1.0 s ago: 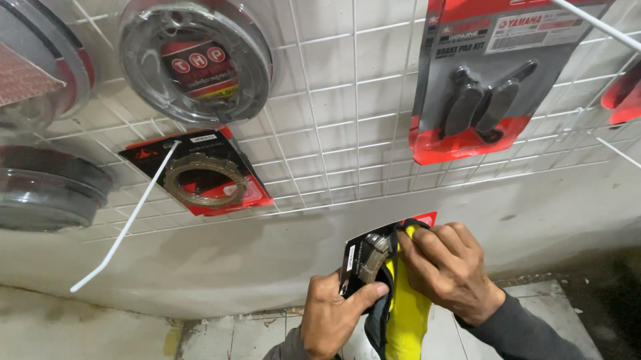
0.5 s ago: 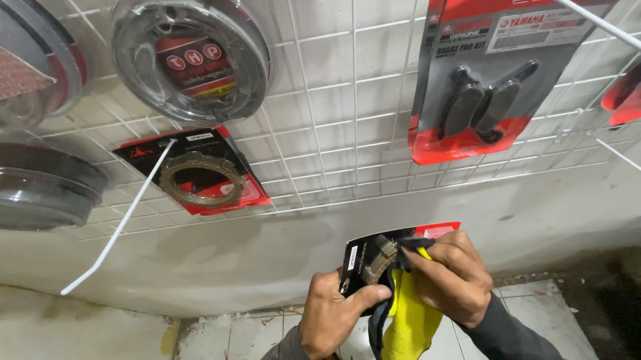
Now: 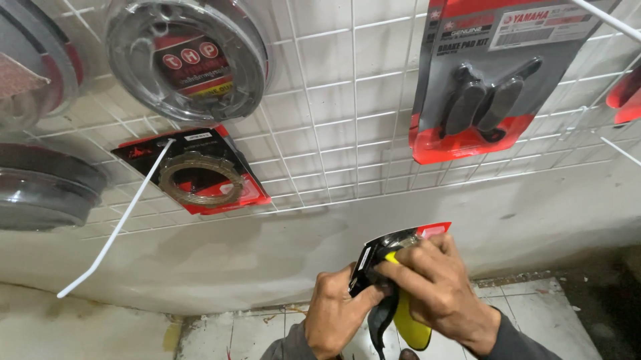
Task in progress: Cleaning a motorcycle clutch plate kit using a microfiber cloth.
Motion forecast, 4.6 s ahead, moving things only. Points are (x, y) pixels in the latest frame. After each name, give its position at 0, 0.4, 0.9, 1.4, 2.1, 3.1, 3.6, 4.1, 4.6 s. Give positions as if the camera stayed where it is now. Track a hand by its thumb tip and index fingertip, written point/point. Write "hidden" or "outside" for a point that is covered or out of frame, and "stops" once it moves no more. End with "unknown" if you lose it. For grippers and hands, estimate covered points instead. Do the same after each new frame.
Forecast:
clutch plate kit in black and red packaging: (391, 262) (388, 264) (389, 262) (392, 256) (384, 252) (377, 249) (381, 249) (376, 246) (381, 245)
yellow and gray microfiber cloth: (403, 310) (401, 303) (407, 305) (408, 314) (409, 312) (388, 299) (383, 307) (391, 291) (378, 307)
left hand: (381, 290)/(376, 286) (380, 289)/(378, 281) (384, 290)/(381, 285) (384, 285)/(377, 287) (371, 280)/(361, 292) (370, 278)/(366, 279) (372, 279)/(364, 287) (366, 276)/(361, 280) (368, 273)/(360, 281)
right hand: (398, 276)/(380, 261) (434, 263)/(422, 243) (415, 253)/(407, 234) (393, 275)/(385, 259) (407, 267)/(394, 241) (413, 264)/(400, 232) (398, 274)/(380, 242) (401, 281)/(383, 251) (407, 281)/(384, 253)

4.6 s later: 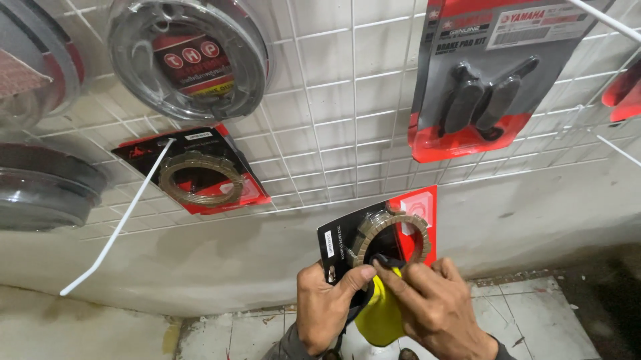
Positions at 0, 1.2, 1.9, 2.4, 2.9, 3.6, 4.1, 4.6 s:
clutch plate kit in black and red packaging: (382, 243) (377, 242) (383, 253) (381, 257) (385, 265) (388, 262) (387, 264) (377, 268)
yellow and gray microfiber cloth: (379, 305) (382, 296) (410, 290) (406, 286) (405, 293) (404, 297) (401, 297) (411, 288)
left hand: (368, 271)/(361, 279) (370, 274)/(363, 279) (373, 285)/(361, 295) (365, 286)/(357, 293) (376, 293)/(371, 291) (377, 292)/(375, 291) (377, 292)/(375, 285) (363, 296)/(350, 306)
right hand: (407, 278)/(384, 251) (402, 259)/(394, 225) (416, 253)/(407, 223) (434, 246)/(429, 238) (408, 268)/(398, 249) (402, 279)/(390, 267) (408, 262)/(403, 246) (426, 260)/(421, 239)

